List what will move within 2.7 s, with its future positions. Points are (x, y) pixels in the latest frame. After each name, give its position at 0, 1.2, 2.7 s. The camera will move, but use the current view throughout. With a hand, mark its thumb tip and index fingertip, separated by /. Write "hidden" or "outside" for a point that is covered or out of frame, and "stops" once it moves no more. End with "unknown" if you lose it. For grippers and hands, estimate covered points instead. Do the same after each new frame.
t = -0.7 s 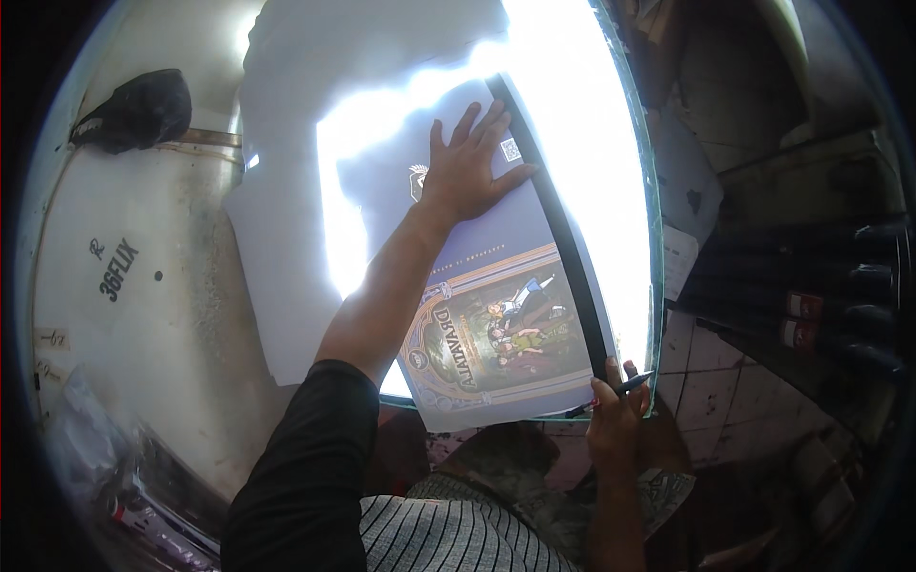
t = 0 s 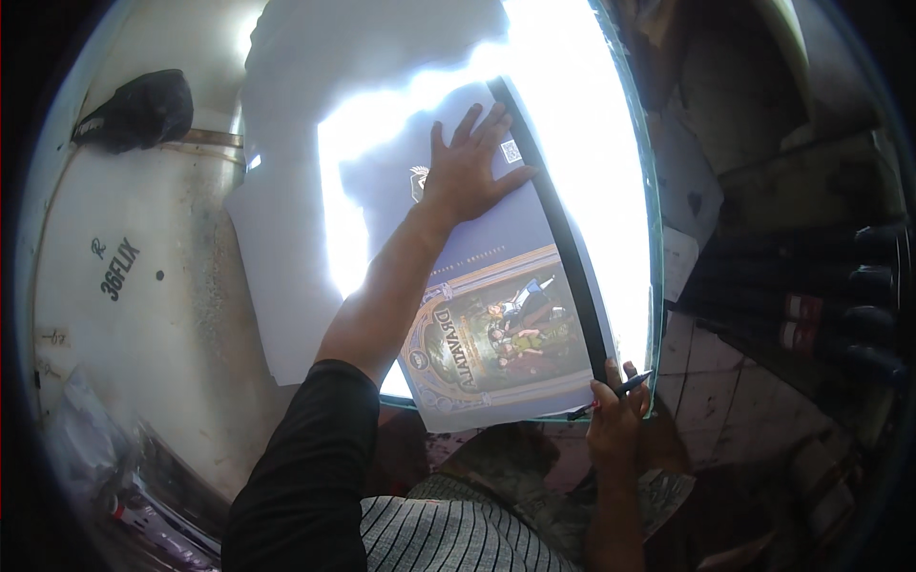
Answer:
long black ruler: (558, 227) (564, 260) (560, 267)
dark teal pen: (614, 393) (623, 422) (627, 418)
right hand: (601, 396)/(596, 380) (600, 423)/(609, 407) (592, 413)/(614, 401)

